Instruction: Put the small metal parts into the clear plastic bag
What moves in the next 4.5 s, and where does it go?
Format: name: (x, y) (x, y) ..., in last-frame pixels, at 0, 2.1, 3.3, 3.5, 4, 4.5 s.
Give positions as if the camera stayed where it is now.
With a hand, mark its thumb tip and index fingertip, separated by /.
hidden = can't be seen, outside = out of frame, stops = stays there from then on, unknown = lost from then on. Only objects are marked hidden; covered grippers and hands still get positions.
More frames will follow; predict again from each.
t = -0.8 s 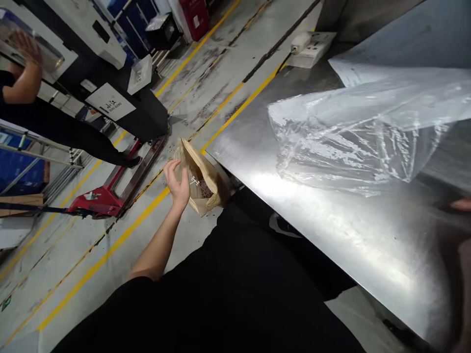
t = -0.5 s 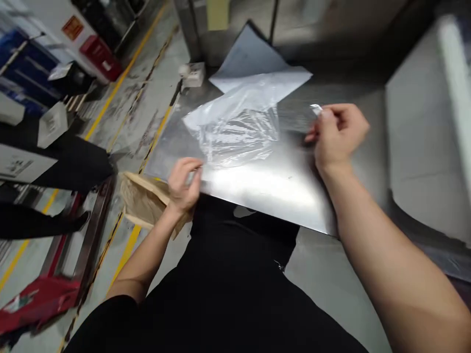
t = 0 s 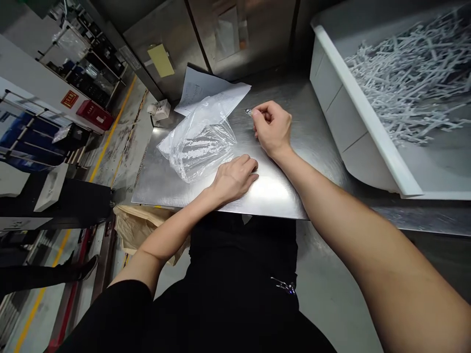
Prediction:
metal nail clipper: (250, 113) hidden (227, 144) stops
white plastic sprue with small parts: hidden (433, 34) (225, 157) (225, 156) (228, 156) (229, 157)
left hand: (254, 175)/(252, 171) (307, 107)/(302, 114) (218, 157)/(220, 159) (217, 157)/(219, 159) (219, 158)/(221, 161) (220, 160)/(221, 165)
right hand: (254, 111)/(253, 116) (258, 107)/(261, 102) (230, 145)/(228, 144) (231, 145)/(227, 142) (231, 147)/(231, 148) (229, 145)/(233, 150)

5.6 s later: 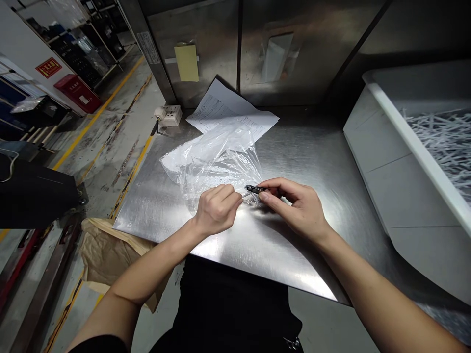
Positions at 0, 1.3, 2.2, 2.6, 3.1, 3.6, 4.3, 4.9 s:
white plastic sprue with small parts: (249, 199) (249, 194) (246, 188) (245, 189) (244, 191) (243, 191) (243, 191) (252, 194)
left hand: (240, 197)/(238, 202) (238, 196)/(240, 199) (230, 190)/(236, 192) (232, 191)/(235, 193) (230, 190)/(232, 194) (230, 190)/(232, 194) (234, 193)/(234, 196) (239, 197)/(242, 198)

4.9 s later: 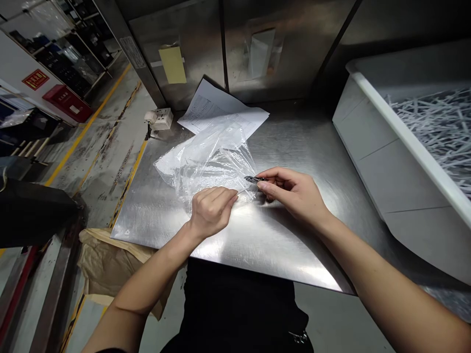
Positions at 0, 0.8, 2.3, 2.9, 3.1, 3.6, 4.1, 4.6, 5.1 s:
metal nail clipper: (253, 179) (251, 183) (249, 188) (249, 190) (248, 190) (248, 187) (256, 178) (255, 185) (254, 186)
left hand: (235, 196)/(237, 197) (237, 198)/(240, 200) (238, 201)/(238, 206) (237, 200)/(238, 205) (236, 201)/(237, 206) (238, 201)/(233, 211) (227, 195)/(235, 198) (225, 191)/(232, 194) (224, 191)/(232, 193)
right hand: (256, 183)/(256, 180) (254, 186)/(253, 182) (252, 191)/(252, 189) (253, 192)/(251, 188) (253, 192)/(251, 188) (252, 187)/(254, 192) (260, 179)/(260, 182) (259, 186)/(260, 187) (260, 190)/(258, 186)

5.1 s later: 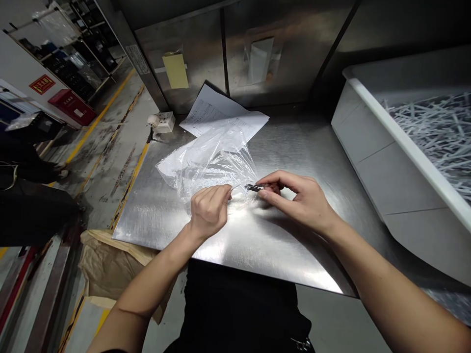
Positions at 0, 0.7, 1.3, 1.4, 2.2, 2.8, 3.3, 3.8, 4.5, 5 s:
metal nail clipper: (254, 187) (251, 188) (253, 189) (252, 191) (249, 191) (327, 142) (316, 145) (307, 148) stops
white plastic sprue with small parts: (241, 188) (240, 189) (240, 190) (240, 192) (239, 192) (242, 191) (72, 279) hidden hidden hidden
left hand: (225, 192)/(233, 194) (227, 194)/(232, 196) (227, 194)/(231, 195) (227, 193)/(231, 195) (229, 195)/(230, 199) (226, 202)/(231, 201) (78, 285)/(77, 282) (124, 182)/(131, 178) (183, 136)/(184, 136) (183, 136)/(185, 135)
right hand: (260, 191)/(258, 187) (255, 189)/(257, 192) (258, 192)/(257, 190) (256, 193)/(256, 191) (253, 190)/(257, 197) (324, 141)/(323, 151) unknown

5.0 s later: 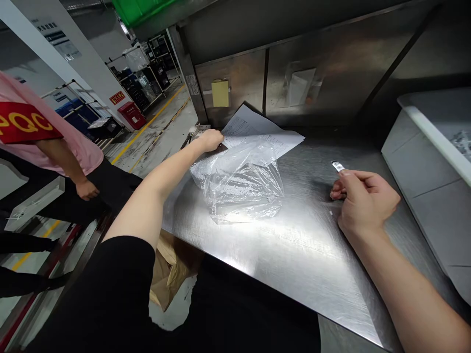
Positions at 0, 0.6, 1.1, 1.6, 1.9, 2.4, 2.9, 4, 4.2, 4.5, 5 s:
metal nail clipper: (339, 169) (338, 168) (344, 166) (360, 165) (368, 162) (370, 166) (360, 164) (348, 158) (346, 159) (329, 168) (291, 184)
white plastic sprue with small parts: hidden hidden hidden hidden hidden hidden hidden hidden outside (307, 195) (281, 202)
left hand: (217, 145)/(218, 145) (222, 149)/(222, 150) (250, 165)/(246, 166) (329, 196)/(326, 201) (330, 205)/(325, 208) (327, 205)/(329, 206) (260, 166)/(256, 174) unknown
right hand: (339, 176)/(341, 175) (340, 174)/(341, 175) (345, 167)/(346, 173) (362, 161)/(362, 175) (373, 159)/(368, 173) (376, 159)/(369, 172) (368, 159)/(365, 171) (353, 157)/(343, 161) (350, 157)/(340, 162) (328, 168)/(320, 173) (294, 188)/(296, 188)

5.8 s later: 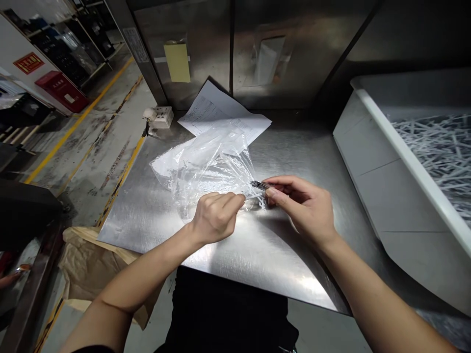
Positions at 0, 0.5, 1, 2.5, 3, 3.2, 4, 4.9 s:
metal nail clipper: (260, 185) (260, 186) (258, 188) (254, 195) (254, 197) (254, 196) (254, 197) (269, 182)
white plastic sprue with small parts: (256, 197) (258, 198) (257, 200) (253, 207) (253, 206) (254, 204) (255, 204) (257, 194)
left hand: (228, 203)/(242, 204) (229, 204)/(243, 206) (230, 206)/(240, 210) (242, 207)/(238, 214) (240, 207)/(237, 215) (236, 206)/(236, 214) (235, 206)/(235, 215) (240, 202)/(242, 204)
right hand: (266, 189)/(264, 183) (266, 188)/(264, 181) (264, 190)/(261, 186) (258, 196)/(259, 194) (258, 198)/(259, 193) (258, 198)/(259, 194) (258, 198)/(259, 197) (273, 184)/(269, 187)

